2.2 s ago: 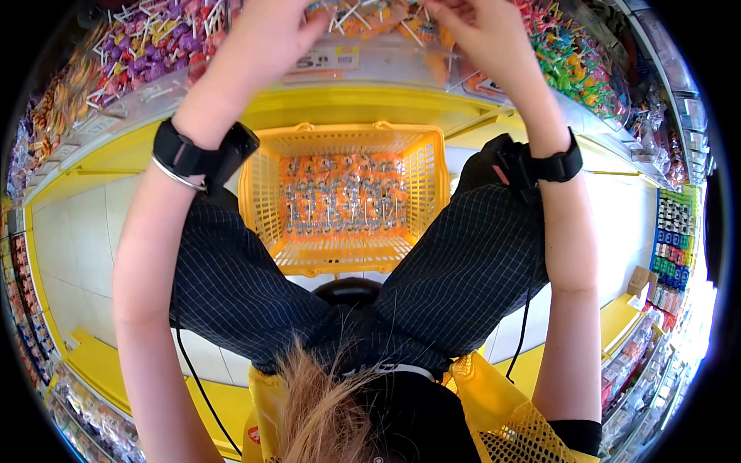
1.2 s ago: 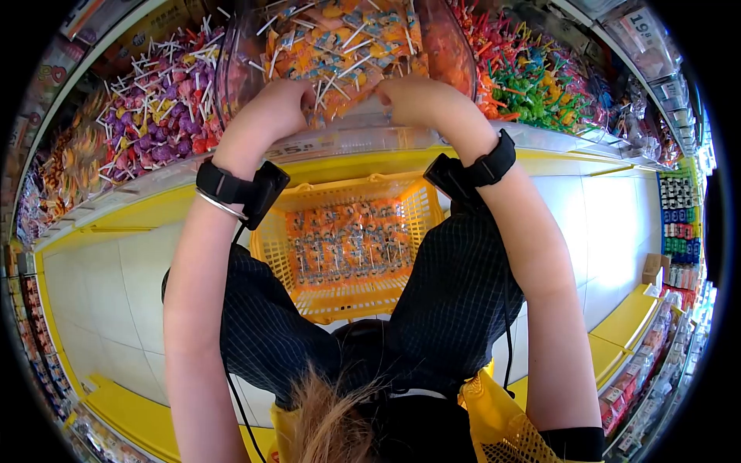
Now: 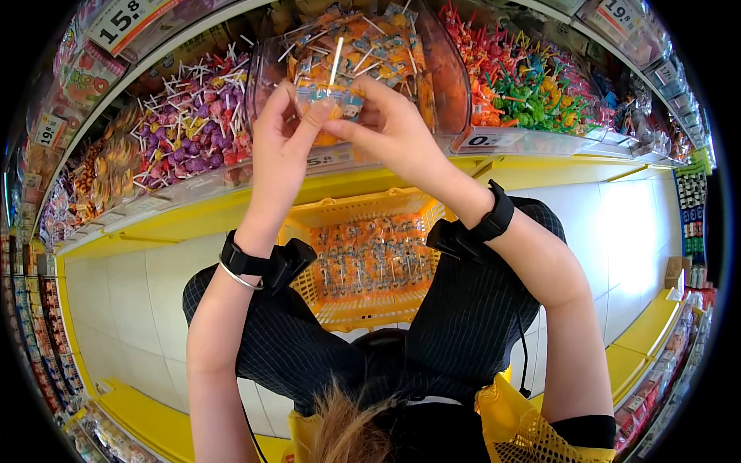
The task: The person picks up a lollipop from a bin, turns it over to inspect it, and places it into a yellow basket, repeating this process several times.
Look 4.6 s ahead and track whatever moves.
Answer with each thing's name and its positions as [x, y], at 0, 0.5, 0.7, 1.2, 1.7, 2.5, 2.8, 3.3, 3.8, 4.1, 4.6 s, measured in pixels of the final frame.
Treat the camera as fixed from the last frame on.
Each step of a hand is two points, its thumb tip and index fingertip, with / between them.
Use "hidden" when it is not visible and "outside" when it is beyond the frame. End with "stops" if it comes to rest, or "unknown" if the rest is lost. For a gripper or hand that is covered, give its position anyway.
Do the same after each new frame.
orange lollipop in printed wrapper: [330, 101] [331, 107] [332, 104] [343, 108] [347, 122] [347, 148] [356, 139] [341, 140] [345, 162] [333, 143] [338, 145]
left hand: [326, 97]/[318, 105] [320, 115]/[316, 108] [320, 114]/[312, 112] [326, 127]/[315, 122] [321, 136]/[319, 121] [320, 148]/[324, 137] [315, 145]/[324, 130] [346, 154]/[329, 156] [343, 176]/[338, 181] [331, 164]/[319, 178] [332, 169]/[319, 184]
right hand: [330, 116]/[340, 100] [343, 104]/[354, 97] [334, 121]/[354, 106] [345, 123]/[350, 97] [351, 139]/[357, 117] [347, 168]/[354, 153] [353, 154]/[352, 130] [356, 155]/[361, 145] [354, 162]/[354, 146] [360, 146]/[353, 132] [352, 158]/[359, 142]

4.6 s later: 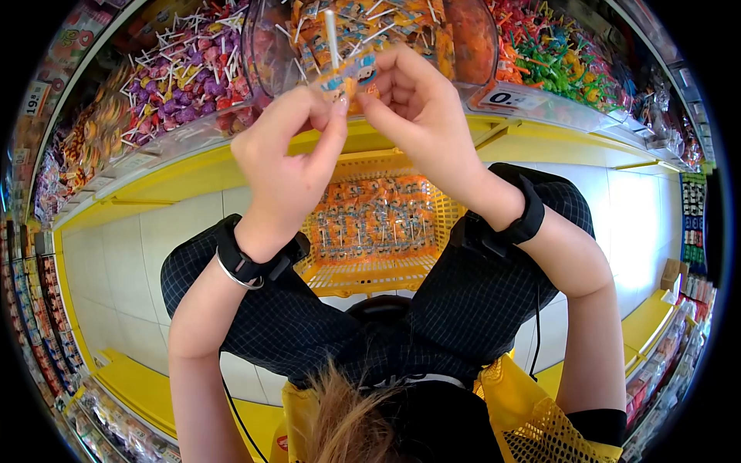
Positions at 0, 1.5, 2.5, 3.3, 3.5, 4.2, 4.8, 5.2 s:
orange lollipop in printed wrapper: [345, 79] [340, 77] [350, 88] [387, 208] [395, 217] [409, 231] stops
left hand: [336, 106]/[320, 123] [335, 95]/[312, 118] [346, 104]/[323, 123] [381, 214]/[377, 204] [392, 225]/[386, 221] [399, 242]/[398, 240] [401, 242]/[398, 237] [387, 236]/[381, 237]
right hand: [361, 95]/[370, 78] [365, 95]/[361, 76] [388, 60]/[380, 57] [396, 209]/[395, 200] [399, 218]/[400, 215] [418, 236]/[419, 235] [420, 231]/[419, 227] [419, 219]/[420, 214]

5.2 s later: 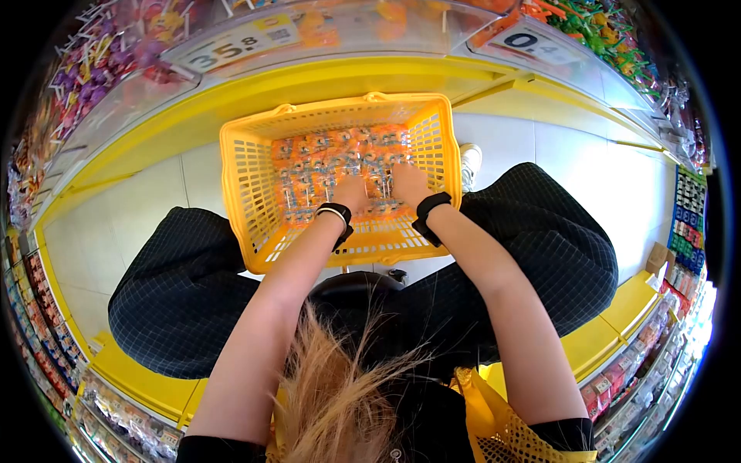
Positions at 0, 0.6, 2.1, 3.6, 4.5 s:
orange lollipop in printed wrapper: hidden hidden outside [202, 123] [217, 99]
left hand: [362, 197]/[355, 198] [319, 173]/[321, 167] outside [190, 131]/[196, 96] [207, 104]/[209, 66]
right hand: [398, 179]/[400, 173] [344, 154]/[343, 146] outside [203, 115]/[227, 86] [241, 67]/[232, 45]

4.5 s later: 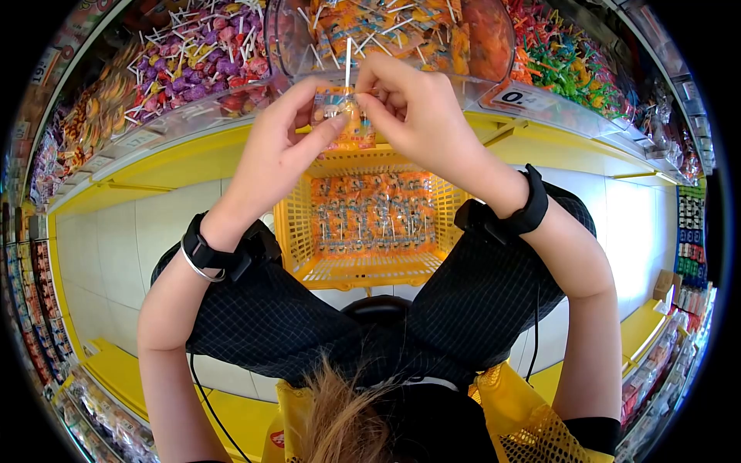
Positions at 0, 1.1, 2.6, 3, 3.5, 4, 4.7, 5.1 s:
orange lollipop in printed wrapper: [346, 116] [345, 113] [353, 113] [359, 116] [332, 110] [336, 109] stops
left hand: [342, 117]/[339, 95] [349, 114]/[346, 95] [345, 126]/[356, 102] [340, 122]/[345, 96] [323, 105]/[327, 88] [325, 103]/[327, 87] [328, 104]/[327, 99] [330, 103]/[327, 88]
right hand: [366, 101]/[363, 88] [374, 98]/[380, 91] [366, 108]/[376, 105] [380, 79]/[364, 80] [367, 102]/[374, 91] [372, 103]/[371, 73] [361, 128]/[361, 94] [359, 119]/[355, 109]

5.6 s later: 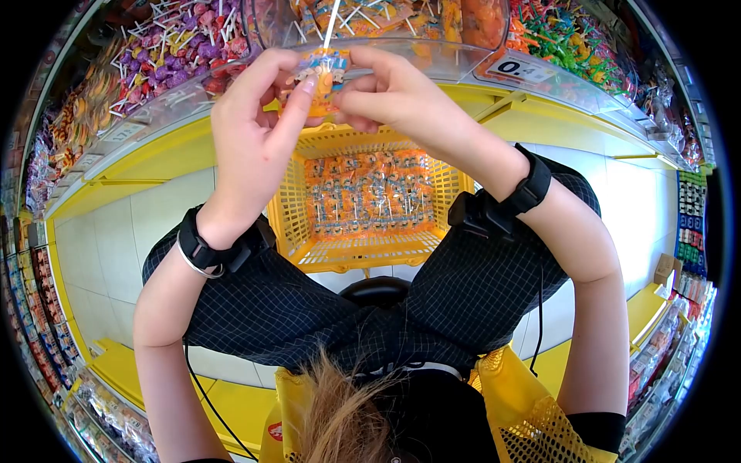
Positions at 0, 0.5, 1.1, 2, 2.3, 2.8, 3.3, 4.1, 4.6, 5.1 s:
orange lollipop in printed wrapper: [321, 80] [317, 75] [326, 88] [326, 92] [317, 125] [313, 187] [324, 213] hidden hidden hidden
left hand: [308, 81]/[307, 65] [308, 73]/[309, 61] [316, 85]/[317, 69] [311, 83]/[312, 71] [319, 111]/[322, 95] [266, 179]/[265, 158] [233, 170]/[231, 152] [234, 162]/[232, 147] [239, 158]/[233, 148] [278, 53]/[286, 35]
right hand: [336, 101]/[327, 88] [340, 77]/[344, 60] [356, 64]/[354, 61] [374, 51]/[375, 47] [335, 103]/[333, 78] [319, 193]/[318, 186] [321, 210]/[324, 206] [316, 214]/[314, 206] [317, 213]/[312, 211] [317, 127]/[306, 125]

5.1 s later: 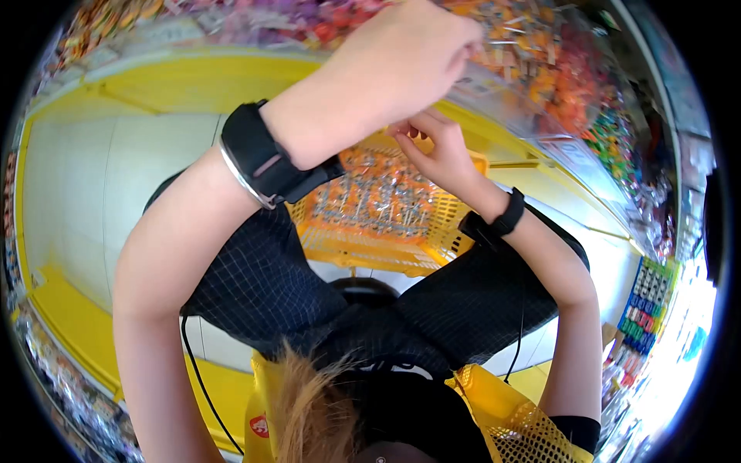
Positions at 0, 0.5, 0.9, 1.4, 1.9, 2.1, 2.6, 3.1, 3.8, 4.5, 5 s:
orange lollipop in printed wrapper: hidden hidden hidden [504, 47] [520, 83] [488, 130] [471, 99] [437, 137] [453, 163] [472, 186] [448, 185]
left hand: [438, 58]/[449, 46] [476, 23]/[491, 20] [465, 46]/[470, 41] [487, 25]/[483, 25] [511, 53]/[512, 48] [490, 95]/[486, 83] [471, 87]/[465, 78] [436, 121]/[428, 101] [446, 150]/[444, 134] [466, 173]/[465, 163] [439, 185]/[438, 176]
right hand: [408, 135]/[400, 129] [510, 59]/[514, 47] [493, 64]/[496, 54] [507, 61]/[509, 49] [526, 89]/[534, 76] [501, 133]/[504, 131] [498, 100]/[472, 87] [453, 116]/[448, 111] [456, 167]/[461, 157] [486, 173]/[487, 170] [470, 184]/[467, 175]

